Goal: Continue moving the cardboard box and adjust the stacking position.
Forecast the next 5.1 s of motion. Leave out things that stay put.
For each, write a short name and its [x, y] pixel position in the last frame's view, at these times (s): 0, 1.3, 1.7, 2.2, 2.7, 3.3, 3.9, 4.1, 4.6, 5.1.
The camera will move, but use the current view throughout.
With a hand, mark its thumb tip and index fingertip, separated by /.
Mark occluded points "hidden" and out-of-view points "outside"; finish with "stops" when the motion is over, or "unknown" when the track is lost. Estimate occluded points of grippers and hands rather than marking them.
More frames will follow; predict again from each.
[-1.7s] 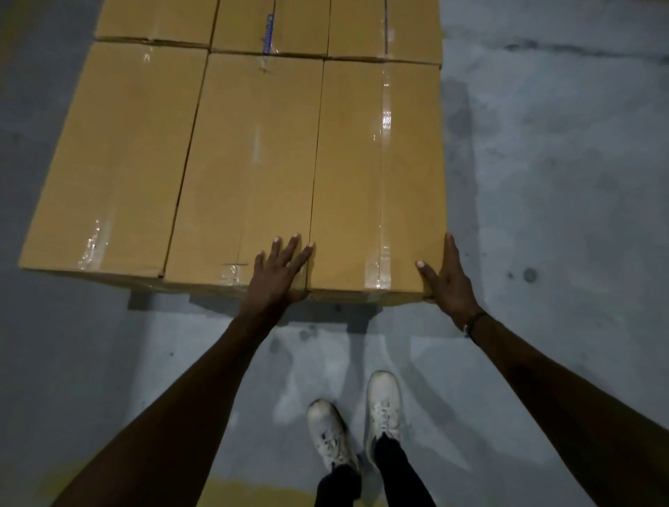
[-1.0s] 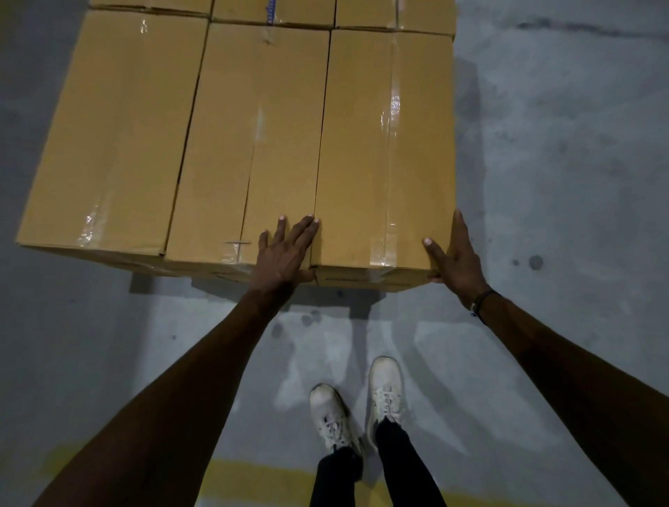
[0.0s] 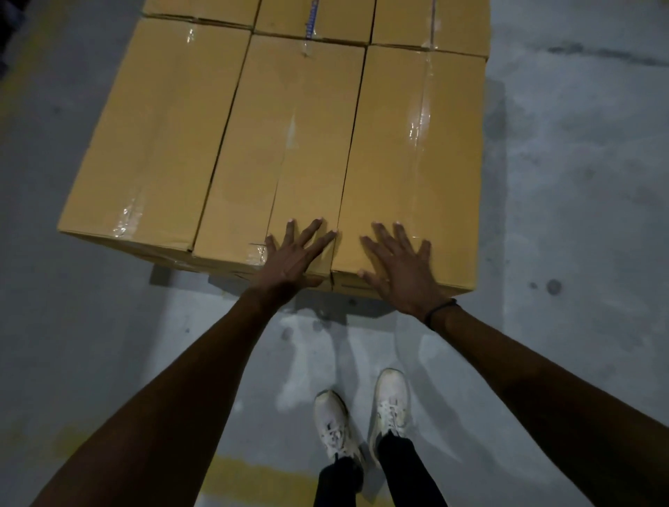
left hand: [321, 281]/[332, 228] [293, 274]/[304, 223] [293, 270]/[305, 221] [290, 274]/[295, 221] [180, 277]/[159, 223] [109, 254]/[137, 216] [125, 226]/[145, 218] [134, 211]/[153, 197] [188, 214]/[225, 204] [203, 242]/[234, 240]
right hand: [360, 270]/[366, 234] [324, 273]/[339, 227] [325, 270]/[338, 227] [322, 271]/[336, 225] [221, 276]/[218, 223] [191, 252]/[188, 213] [189, 250]/[189, 212] [186, 249]/[186, 210] [209, 240]/[243, 239] [189, 267]/[211, 278]

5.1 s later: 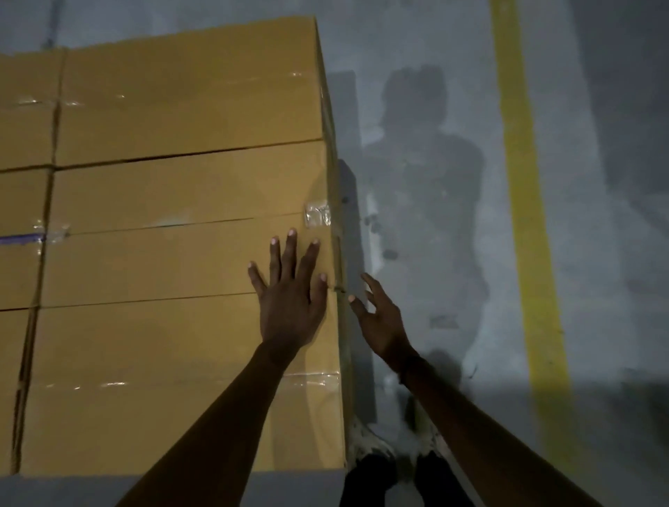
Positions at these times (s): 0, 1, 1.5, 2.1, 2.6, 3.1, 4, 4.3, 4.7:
left hand: [321, 274]/[312, 241] [321, 274]/[310, 241] [320, 274]/[310, 240] [321, 274]/[310, 240] [321, 276]/[311, 242] [314, 225]/[298, 189] [318, 141]/[305, 112] stops
right hand: [351, 298]/[358, 274] [353, 267]/[342, 267] [344, 276]/[339, 280] [337, 273]/[338, 278] [350, 260]/[346, 270] [365, 189]/[365, 194] [333, 152]/[327, 176] [335, 153]/[332, 176] [331, 154]/[324, 178]

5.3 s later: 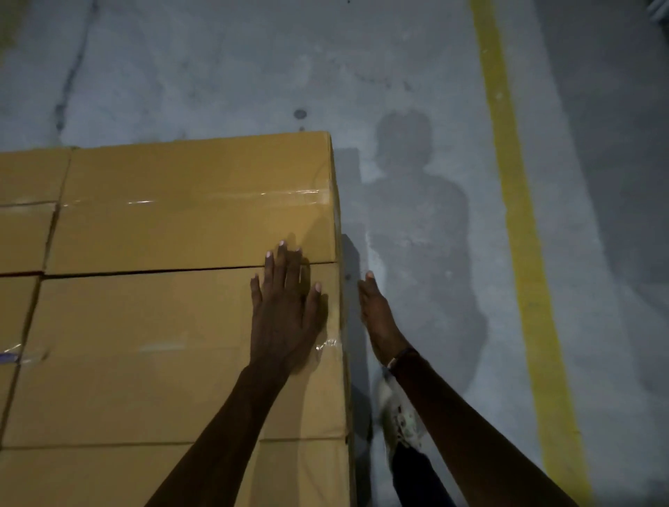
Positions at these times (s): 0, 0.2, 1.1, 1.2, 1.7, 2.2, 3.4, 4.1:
left hand: [315, 285]/[296, 249] [256, 359]/[234, 315] unknown
right hand: [368, 279]/[356, 273] [385, 333]/[380, 318] unknown

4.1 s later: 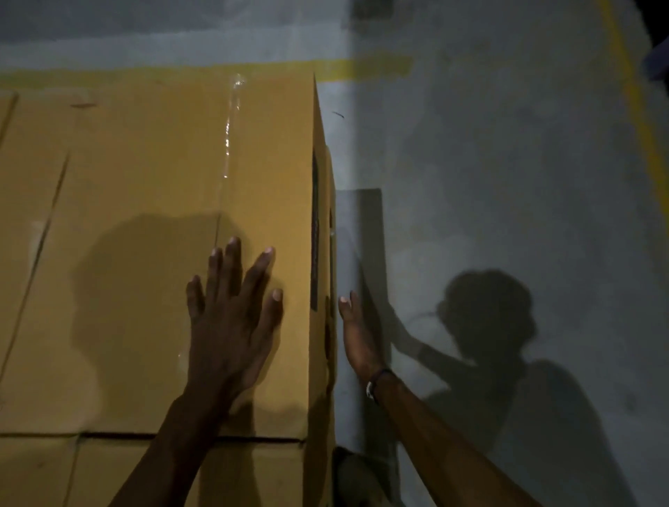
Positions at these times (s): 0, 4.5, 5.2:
left hand: [273, 293]/[265, 250] outside outside
right hand: [343, 296]/[352, 289] outside outside

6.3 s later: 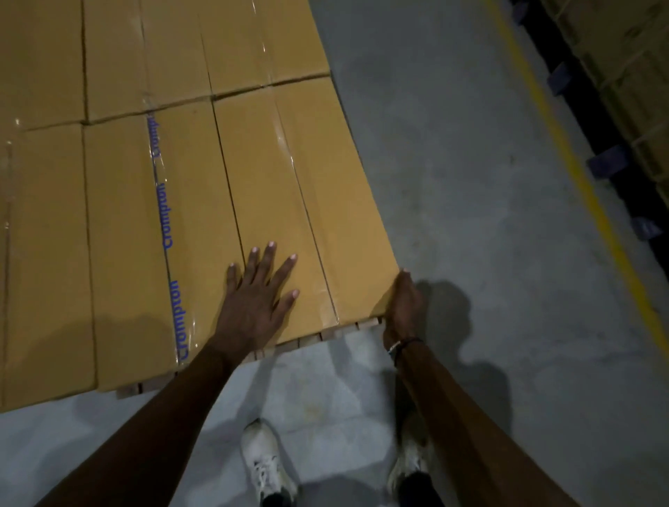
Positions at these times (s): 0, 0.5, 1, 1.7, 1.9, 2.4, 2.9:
left hand: [293, 291]/[288, 255] [269, 305]/[269, 267] [187, 340]/[170, 302] [81, 348]/[49, 320] outside [19, 364]/outside [93, 413]/[62, 361]
right hand: [402, 269]/[387, 273] [385, 272]/[395, 263] [215, 342]/[212, 301] [154, 337]/[148, 294] [69, 350]/[70, 303] [68, 345]/[76, 301] [93, 404]/[77, 336]

